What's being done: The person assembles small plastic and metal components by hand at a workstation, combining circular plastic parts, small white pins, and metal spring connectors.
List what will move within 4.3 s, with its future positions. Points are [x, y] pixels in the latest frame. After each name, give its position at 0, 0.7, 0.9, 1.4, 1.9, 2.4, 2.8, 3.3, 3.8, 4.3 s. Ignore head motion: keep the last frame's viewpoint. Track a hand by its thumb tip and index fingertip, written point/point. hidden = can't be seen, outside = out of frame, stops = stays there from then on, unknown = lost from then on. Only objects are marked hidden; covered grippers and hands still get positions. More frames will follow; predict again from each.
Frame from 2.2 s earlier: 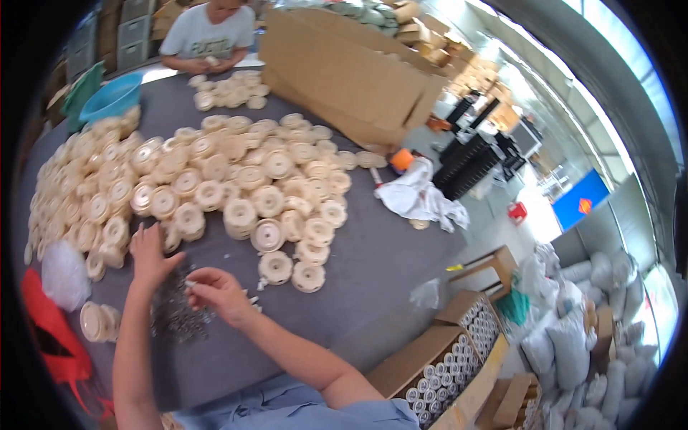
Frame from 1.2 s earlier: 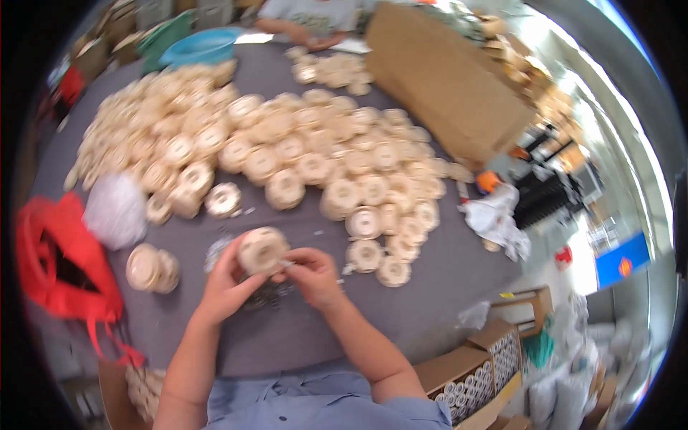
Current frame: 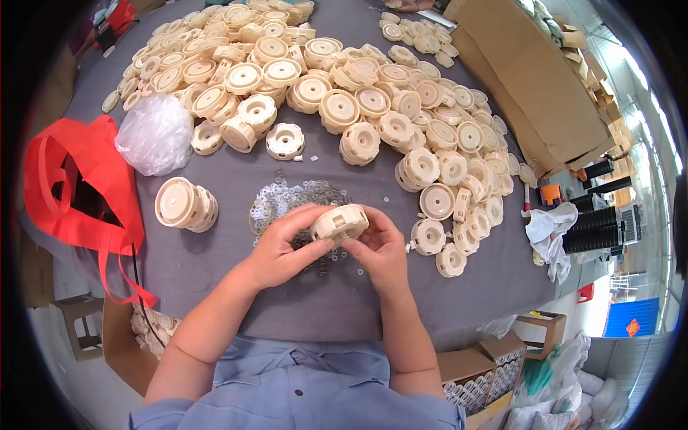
cream plastic wheel: [340, 223] [407, 218] [465, 210] [468, 211] [454, 210] [452, 212] [431, 209] [443, 215] [471, 228] [452, 213]
left hand: [328, 246]/[338, 213] [300, 212]/[306, 180] [277, 191]/[282, 173] [297, 251]/[301, 240] [320, 270]/[323, 264] [279, 278]/[273, 271] [269, 244]/[269, 228] [324, 187]/[333, 178] [364, 199]/[371, 192] [333, 233]/[343, 226]
right hand: [343, 239]/[358, 203] [402, 228]/[417, 209] [465, 221]/[471, 198] [471, 217]/[478, 201] [452, 214]/[463, 196] [451, 219]/[463, 197] [428, 215]/[438, 193] [440, 221]/[445, 201] [465, 234]/[464, 208] [452, 217]/[449, 196]

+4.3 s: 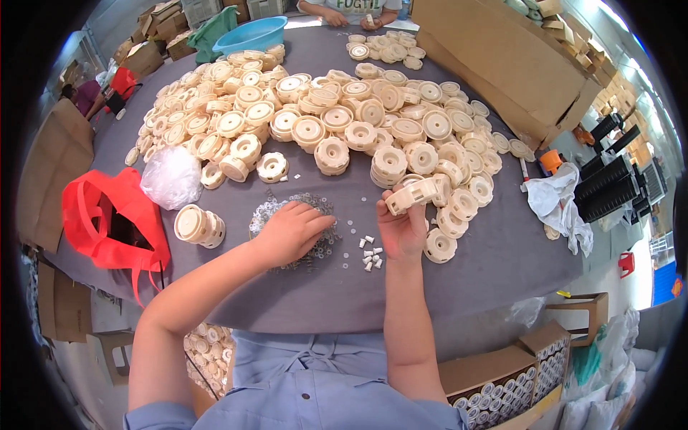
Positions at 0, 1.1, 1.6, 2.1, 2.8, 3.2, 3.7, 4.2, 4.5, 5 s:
cream plastic wheel: [412, 196] [388, 196] [394, 205] [476, 214] [404, 203] [316, 236] [304, 257] [299, 269] stops
left hand: [318, 237]/[326, 229] [339, 261]/[344, 254] [316, 250]/[313, 215] [298, 229]/[297, 212] [320, 221]/[325, 217] [291, 217]/[285, 214] [294, 249]/[298, 241] [291, 259]/[294, 251] [289, 253]/[296, 245] [287, 254]/[294, 247]
right hand: [419, 201]/[412, 182] [392, 200]/[391, 179] [400, 212]/[396, 192] [474, 218]/[480, 203] [408, 211]/[406, 187] [319, 245]/[323, 221] [310, 264]/[306, 248] [306, 269]/[301, 258] stops

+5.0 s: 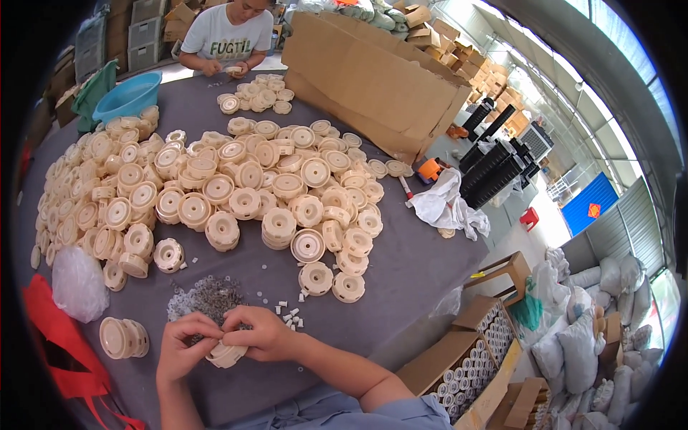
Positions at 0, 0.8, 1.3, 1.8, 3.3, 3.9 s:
cream plastic wheel: [227, 352] [229, 340] [230, 337] [228, 331] [229, 323] [247, 331]
left hand: [215, 343]/[219, 335] [227, 361]/[221, 330] [230, 357]/[221, 328] [230, 349]/[221, 319] [227, 337]/[213, 324] [237, 344]/[223, 321]
right hand: [234, 347]/[226, 340] [238, 340]/[231, 329] [235, 335]/[229, 325] [237, 333]/[230, 319] [236, 327]/[231, 312] [244, 332]/[245, 325]

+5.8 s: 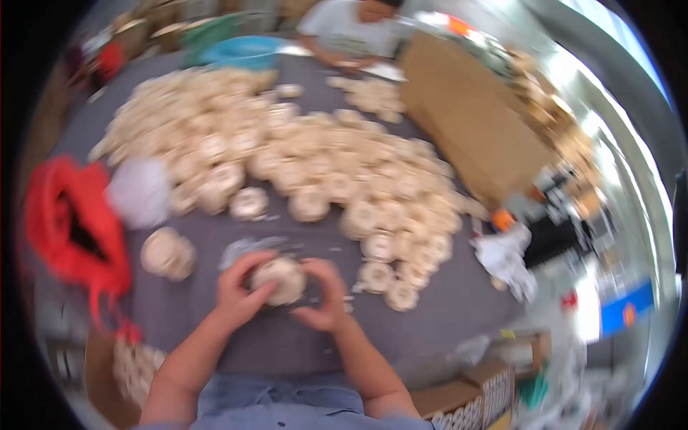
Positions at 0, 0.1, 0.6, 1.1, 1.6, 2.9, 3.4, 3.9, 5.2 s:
cream plastic wheel: [278, 281] [267, 290] [156, 290] [167, 300] stops
cream plastic wheel: [376, 276] [376, 276] [376, 276] [376, 276] [373, 276] [287, 269] [278, 267] [250, 244] [280, 257]
left hand: [265, 294]/[259, 266] [265, 294]/[254, 266] [142, 285]/[139, 273] [191, 300]/[184, 286] [292, 298]/[295, 285] [289, 286]/[290, 246] [288, 285]/[288, 273] [264, 258]/[256, 244] [283, 273]/[280, 261]
right hand: [280, 307]/[290, 272] [316, 290]/[328, 258] [346, 263]/[348, 247] [410, 290]/[412, 284] [375, 286]/[388, 264] [306, 283]/[307, 269] [302, 287]/[302, 274] [335, 346]/[340, 330] [328, 248]/[328, 237]

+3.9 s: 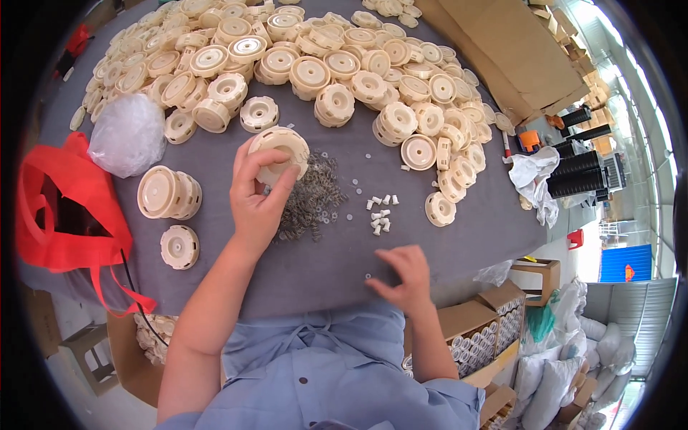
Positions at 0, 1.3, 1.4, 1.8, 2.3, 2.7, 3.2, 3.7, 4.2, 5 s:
cream plastic wheel: [278, 155] [317, 167] [346, 154] [348, 152] [330, 167] [327, 168] [305, 152] [304, 158] [309, 162] [334, 165]
small white pin: hidden hidden [378, 152] [378, 158] [362, 167] [351, 224] [338, 290] [339, 232] [340, 169] [356, 179]
left hand: [296, 171]/[286, 155] [317, 188]/[315, 173] [340, 176]/[338, 161] [350, 167]/[347, 155] [334, 177]/[331, 169] [326, 175]/[324, 167] [315, 158]/[308, 145] [304, 165]/[301, 157] [311, 171]/[308, 162] [338, 185]/[336, 171]
right hand: [377, 268]/[383, 250] [367, 155]/[367, 143] [376, 152]/[376, 142] [378, 160]/[377, 150] [363, 171]/[357, 159] [365, 174]/[360, 169] [360, 282]/[357, 263] [343, 212]/[345, 208] [347, 165]/[339, 157] [357, 180]/[359, 171]

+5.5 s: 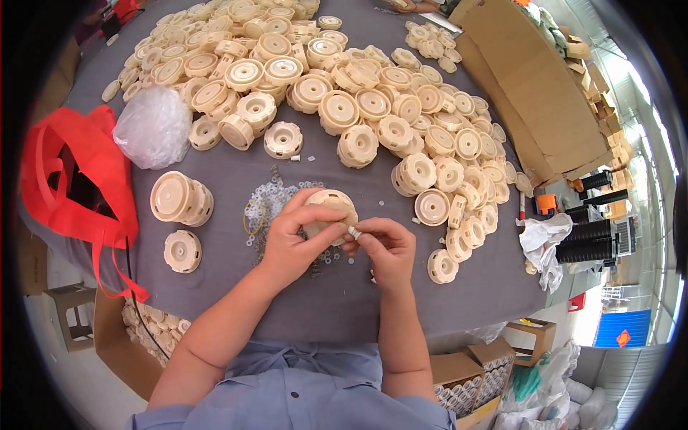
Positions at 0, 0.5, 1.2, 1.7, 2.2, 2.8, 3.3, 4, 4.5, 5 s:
cream plastic wheel: [330, 215] [338, 211] [342, 211] [342, 214] [346, 217] [341, 206] [342, 211] [349, 225] [414, 210] [458, 204]
small white pin: [354, 232] [366, 226] hidden hidden hidden [347, 221] [348, 222] hidden hidden hidden
left hand: [339, 230]/[341, 215] [337, 228]/[349, 195] [338, 230]/[342, 194] [334, 232]/[340, 197] [338, 237]/[346, 200] [335, 228]/[334, 183] [337, 231]/[341, 190] [338, 247]/[355, 209] [322, 229]/[328, 191] [338, 226]/[350, 212]
right hand: [360, 235]/[356, 225] [362, 235]/[362, 220] [348, 235]/[350, 220] [346, 229]/[366, 201] [342, 230]/[356, 202] [345, 228]/[354, 218] [345, 231]/[358, 215] [344, 232]/[352, 208] [402, 215]/[416, 199] [462, 211]/[457, 195]

